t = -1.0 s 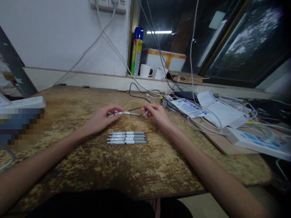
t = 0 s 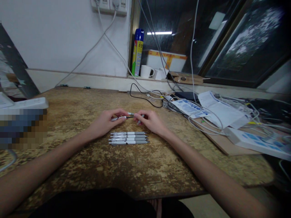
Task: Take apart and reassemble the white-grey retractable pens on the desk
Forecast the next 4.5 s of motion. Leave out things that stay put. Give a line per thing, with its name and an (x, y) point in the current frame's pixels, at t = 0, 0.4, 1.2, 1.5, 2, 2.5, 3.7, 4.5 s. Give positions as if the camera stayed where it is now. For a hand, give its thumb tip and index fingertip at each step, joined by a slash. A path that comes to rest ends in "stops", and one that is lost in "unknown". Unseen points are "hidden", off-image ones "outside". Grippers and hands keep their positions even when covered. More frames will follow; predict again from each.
white-grey retractable pen: (121, 118) (121, 118) (122, 116) (123, 116) (124, 115) (127, 116) (127, 118) (127, 118)
grey pen grip section: (140, 119) (140, 117) (139, 111) (139, 111) (138, 112) hidden hidden hidden
right hand: (134, 115)/(135, 122) (133, 117)/(132, 119) (135, 113)/(135, 111) (135, 113)/(135, 112) (135, 114)/(134, 112) (131, 117)/(130, 115) (133, 115)/(131, 114) (133, 117)/(135, 122)

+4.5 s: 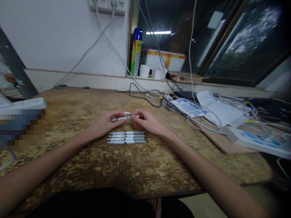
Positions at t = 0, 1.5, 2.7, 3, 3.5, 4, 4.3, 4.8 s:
white-grey retractable pen: (126, 118) (124, 114) (152, 110) stops
left hand: (127, 120)/(129, 119) (126, 114)/(125, 121) (124, 120)/(123, 125) (124, 120)/(122, 125) stops
right hand: (131, 117)/(133, 122) (129, 116)/(133, 118) (163, 95)/(164, 99) (165, 94)/(164, 97) (165, 93)/(164, 96) (164, 93)/(163, 95) (162, 94)/(163, 94) (161, 94)/(162, 94)

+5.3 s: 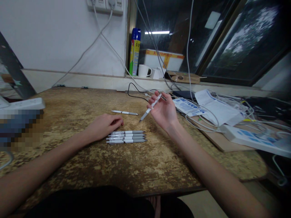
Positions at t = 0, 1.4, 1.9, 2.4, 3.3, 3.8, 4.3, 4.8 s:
white-grey retractable pen: (151, 108) (150, 108) (151, 108) (150, 108) (130, 121) (125, 127) (126, 130) (126, 130)
left hand: (123, 122)/(122, 127) (123, 123)/(121, 127) (123, 122)/(121, 127) (123, 123)/(121, 127) (127, 120)/(127, 118) (115, 129)/(116, 128) (117, 124)/(119, 125) (114, 117)/(116, 112)
right hand: (161, 93)/(160, 93) (161, 92)/(158, 92) (161, 91)/(158, 93) (160, 92)/(158, 92) (129, 118)/(129, 121) (134, 127)/(136, 129) (136, 122)/(137, 126) (139, 117)/(140, 119)

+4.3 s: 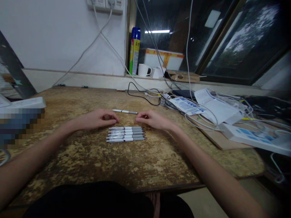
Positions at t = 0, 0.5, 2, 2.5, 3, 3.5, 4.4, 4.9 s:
left hand: (117, 122)/(119, 123) (114, 116)/(116, 111) (120, 110)/(121, 112) (123, 115)/(123, 118) (124, 116)/(122, 120) (124, 117)/(123, 120) (123, 116)/(125, 114) (122, 116)/(124, 114)
right hand: (136, 121)/(137, 125) (139, 116)/(140, 118) (134, 114)/(137, 121) (132, 116)/(132, 122) (131, 117)/(131, 122) (132, 116)/(134, 123) (134, 114)/(135, 118) (134, 114)/(134, 116)

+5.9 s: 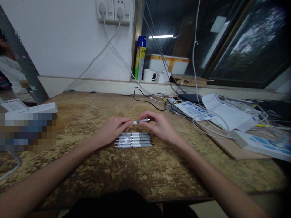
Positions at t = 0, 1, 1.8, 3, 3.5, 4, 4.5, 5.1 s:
white-grey retractable pen: (135, 122) (135, 123) (134, 123) (126, 119) (121, 115) stops
thin dark pen refill: hidden hidden hidden (136, 118) (140, 113) (138, 111) (137, 113) (139, 111)
grey pen grip section: hidden hidden hidden (144, 121) (150, 117) (149, 116) (151, 115) (153, 113)
left hand: (133, 123)/(129, 132) (135, 123)/(133, 130) (134, 123)/(127, 135) (131, 121)/(136, 119) (126, 117)/(129, 114) stops
right hand: (139, 123)/(138, 122) (141, 124)/(139, 124) (141, 124)/(139, 124) (144, 116)/(144, 122) (152, 109)/(150, 114) (148, 113)/(147, 116) (147, 115)/(147, 115) (149, 113)/(149, 113)

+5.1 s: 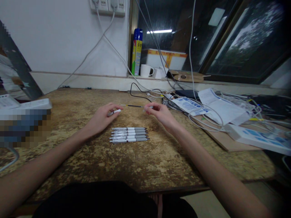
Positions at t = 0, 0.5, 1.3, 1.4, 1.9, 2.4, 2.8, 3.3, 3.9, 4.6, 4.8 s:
white-grey retractable pen: (115, 111) (116, 112) (116, 112) (116, 113) (117, 113) (118, 112) (121, 116) stops
thin dark pen refill: (134, 106) (137, 110) (136, 107) (136, 107) (137, 108) (135, 110) (131, 113) (130, 116) (128, 113) stops
grey pen grip section: (148, 108) (149, 113) (148, 113) (149, 113) (149, 114) (149, 115) (142, 115) (141, 117) (143, 110) (141, 108) (138, 112)
left hand: (120, 112)/(124, 111) (122, 113)/(124, 111) (122, 113)/(125, 112) (122, 113)/(125, 112) (122, 112)/(125, 112) (124, 114)/(127, 113) (126, 118)/(129, 116) (126, 119)/(128, 117) (125, 116)/(128, 114) (125, 115)/(128, 114) (127, 116)/(129, 115)
right hand: (144, 108)/(144, 108) (146, 103)/(147, 112) (145, 106)/(146, 109) (145, 106)/(146, 109) (145, 107)/(146, 109) (145, 107)/(145, 112) (137, 113)/(137, 116) (135, 116)/(135, 118) (144, 110)/(140, 108) (142, 108)/(140, 106) (138, 111)/(135, 111)

